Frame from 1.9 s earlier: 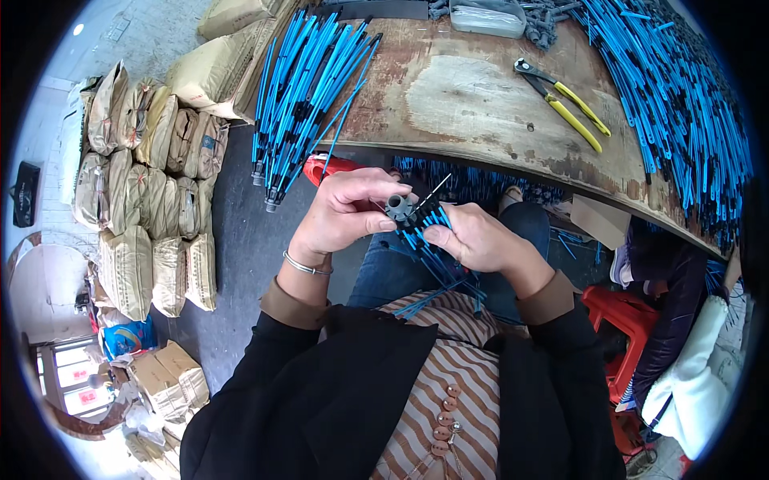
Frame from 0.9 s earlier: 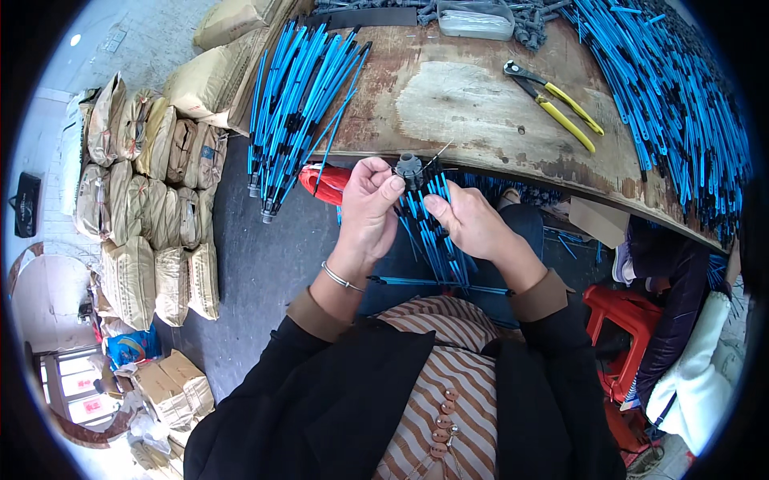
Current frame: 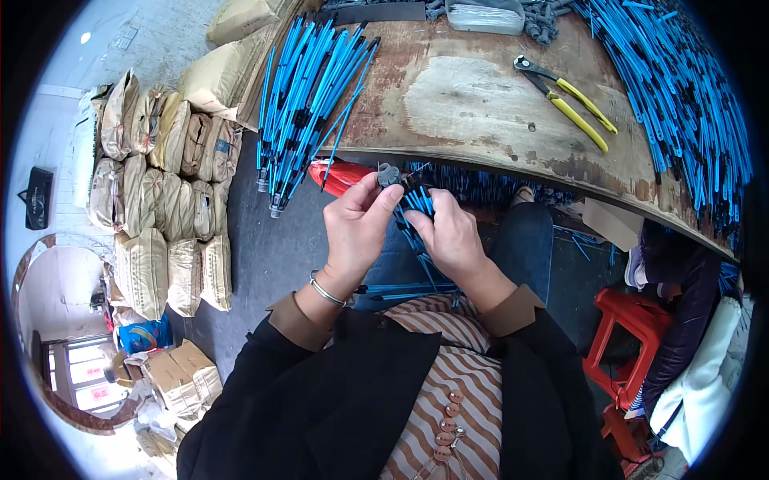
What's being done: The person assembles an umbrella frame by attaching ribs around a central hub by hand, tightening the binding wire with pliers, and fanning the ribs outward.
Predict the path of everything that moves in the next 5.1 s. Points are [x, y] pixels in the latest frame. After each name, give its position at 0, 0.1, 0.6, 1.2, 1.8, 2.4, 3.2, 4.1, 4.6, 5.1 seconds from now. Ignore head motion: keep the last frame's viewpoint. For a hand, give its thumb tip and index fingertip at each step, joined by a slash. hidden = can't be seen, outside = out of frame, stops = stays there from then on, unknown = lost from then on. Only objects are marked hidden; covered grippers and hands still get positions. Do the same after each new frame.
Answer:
bundle of blue umbrella ribs threaded on wire: [417, 218] [413, 222] [409, 230] [439, 224] [470, 206] [468, 204] [465, 229] [466, 229] [483, 241] [492, 236]
grey plastic umbrella hub: [388, 176] [383, 186] [371, 197] [403, 172] hidden hidden [545, 126] [545, 126] [545, 126] [492, 105]
left hand: [397, 187]/[393, 175] [393, 198]/[387, 182] [386, 209]/[377, 189] [413, 189]/[404, 175] [466, 139]/[463, 127] [442, 73]/[427, 62] [434, 150]/[434, 143] [440, 179]/[438, 178] [437, 134]/[441, 119] [499, 123]/[509, 101]
right hand: [412, 206]/[427, 196] [412, 215]/[424, 204] [405, 226]/[414, 209] [416, 220]/[438, 190] [454, 192]/[470, 173] [458, 186]/[473, 169] [449, 210]/[466, 184] [452, 210]/[464, 187] [472, 222]/[484, 201] [480, 221]/[496, 201]

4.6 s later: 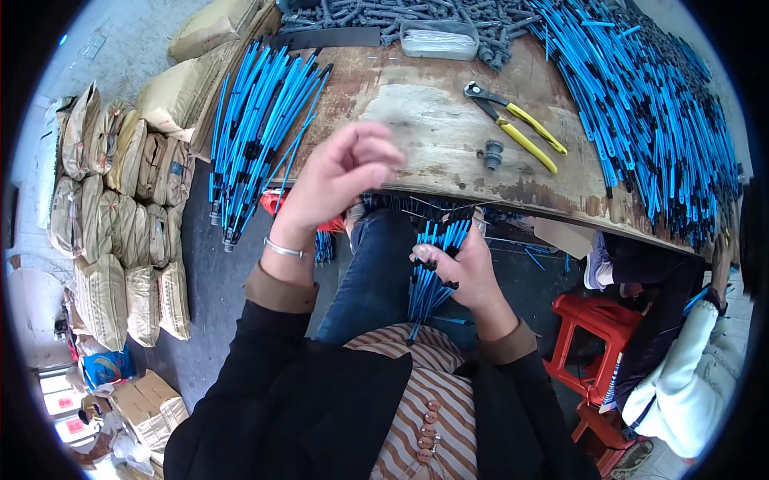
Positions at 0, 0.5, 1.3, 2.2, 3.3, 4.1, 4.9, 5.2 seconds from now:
bundle of blue umbrella ribs threaded on wire: [434, 266] [443, 262] [417, 265] [417, 263] [411, 260] [411, 262] [397, 268] [393, 266]
grey plastic umbrella hub: [493, 155] [441, 140] [387, 196] [389, 202] [387, 207] [385, 209] [373, 222] [359, 222]
left hand: [386, 167]/[390, 152] [448, 153]/[459, 130] [391, 191]/[405, 180] [394, 228]/[394, 190] [386, 227]/[392, 197] [396, 234]/[391, 195] [380, 246]/[380, 206] [373, 243]/[370, 203]
right hand: [422, 249]/[434, 228] [430, 248]/[445, 227] [399, 250]/[417, 224] [401, 250]/[422, 219] [392, 257]/[431, 215] [398, 251]/[428, 212] [388, 258]/[410, 218] [383, 249]/[395, 215]

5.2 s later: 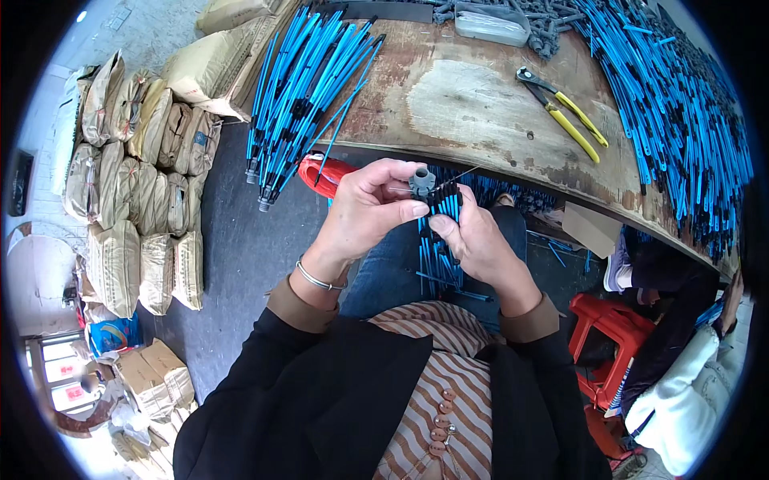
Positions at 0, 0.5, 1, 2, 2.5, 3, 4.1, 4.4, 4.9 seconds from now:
grey plastic umbrella hub: [422, 182] [412, 187] [408, 188] [412, 194] [405, 197] [421, 186] [418, 164] [426, 171] [404, 181]
left hand: [424, 211]/[424, 170] [412, 215]/[416, 171] [403, 218]/[408, 177] [411, 220]/[417, 180] [406, 222]/[412, 182] [420, 213]/[432, 170] [426, 182]/[413, 172] [429, 192]/[417, 175] [414, 199]/[413, 183]
right hand: [431, 219]/[444, 187] [426, 212]/[433, 196] [422, 209]/[429, 193] [424, 221]/[426, 195] [422, 224]/[418, 205] [428, 217]/[431, 208] [418, 204]/[435, 190] [436, 210]/[449, 198] [418, 219]/[436, 214]

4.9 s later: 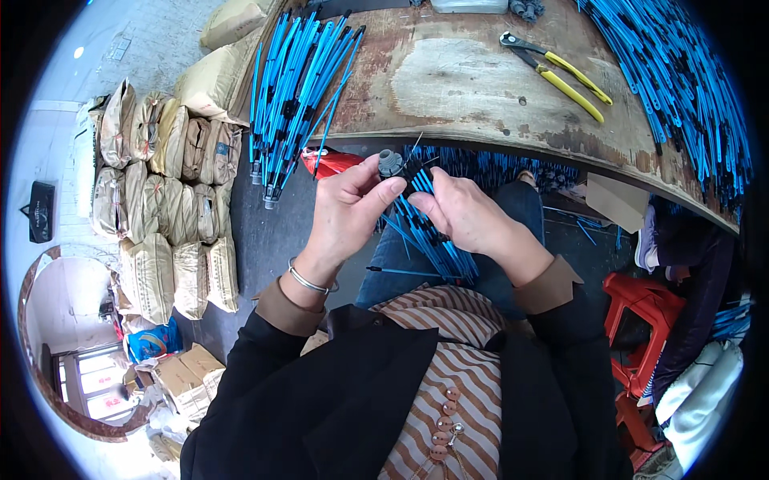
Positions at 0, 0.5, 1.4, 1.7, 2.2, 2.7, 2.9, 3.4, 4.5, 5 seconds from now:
bundle of blue umbrella ribs threaded on wire: [423, 221] [420, 218] [409, 223] [403, 222] [394, 234] [400, 222] [406, 221] [446, 203] [463, 204] [449, 207]
grey plastic umbrella hub: [390, 164] [386, 164] [372, 173] [366, 182] [353, 206] [365, 182] [371, 178] [422, 128] [460, 116] [427, 127]
left hand: [402, 181]/[401, 165] [396, 182]/[390, 165] [388, 183]/[382, 169] [382, 195]/[378, 174] [366, 224]/[362, 193] [374, 199]/[374, 168] [379, 192]/[379, 163] [435, 140]/[433, 124] [479, 134]/[470, 120] [445, 139]/[433, 131]
right hand: [412, 201]/[433, 195] [408, 197]/[428, 185] [394, 208]/[410, 191] [396, 214]/[410, 196] [392, 223]/[404, 213] [399, 213]/[406, 192] [401, 207]/[415, 194] [441, 167]/[444, 163] [462, 156]/[475, 162] [440, 178]/[448, 165]

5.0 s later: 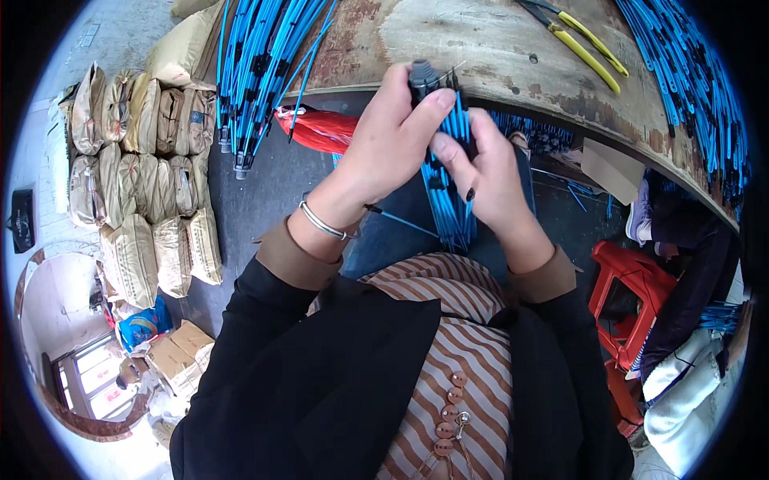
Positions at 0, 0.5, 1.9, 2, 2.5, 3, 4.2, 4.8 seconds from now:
bundle of blue umbrella ribs threaded on wire: [447, 170] [468, 169] [498, 174] [500, 172] [494, 171] [477, 172] [479, 168] [484, 165]
grey plastic umbrella hub: [423, 79] [471, 56] [537, 90] [538, 85] [521, 79] [485, 87] [488, 71] [486, 61]
left hand: [447, 93]/[430, 84] [495, 70]/[459, 70] [433, 77]/[460, 77] [410, 167]/[463, 154] [402, 156]/[406, 120] [466, 110]/[478, 63] [493, 97]/[494, 77] [497, 77]/[488, 62]
right hand: [438, 137]/[445, 123] [462, 108]/[460, 99] [516, 117]/[511, 97] [519, 111]/[512, 94] [499, 118]/[496, 95] [462, 144]/[458, 111] [466, 138]/[467, 125] [467, 137]/[465, 121]

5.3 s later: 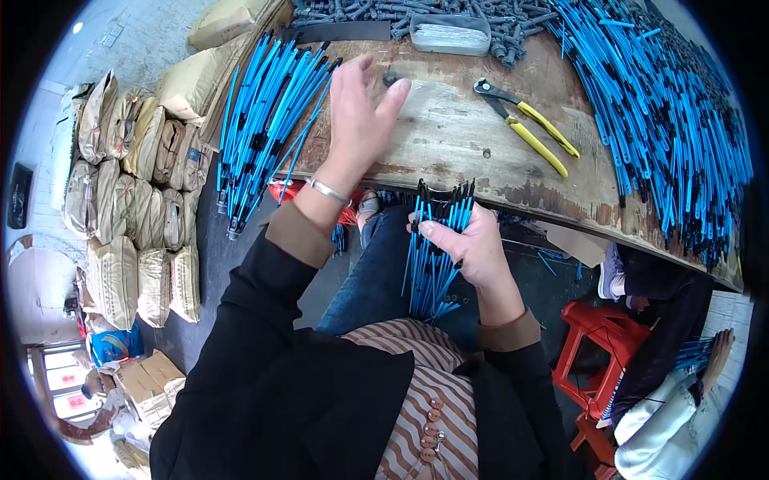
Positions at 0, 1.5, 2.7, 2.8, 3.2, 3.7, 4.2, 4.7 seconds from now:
bundle of blue umbrella ribs threaded on wire: [436, 250] [429, 258] [424, 263] [423, 262] [428, 264] [422, 259] stops
left hand: [410, 90]/[393, 80] [461, 239]/[470, 213] [456, 232]/[467, 217] [455, 231]/[466, 217] [458, 237]/[465, 228] [446, 219]/[451, 202] [452, 209]/[453, 201] [456, 203]/[453, 198]
right hand: [428, 225]/[427, 209] [426, 251]/[443, 225] [485, 193]/[480, 199] [485, 193]/[479, 198] [474, 212]/[466, 212] [446, 235]/[447, 224] [463, 237]/[468, 219] [413, 261]/[417, 229]

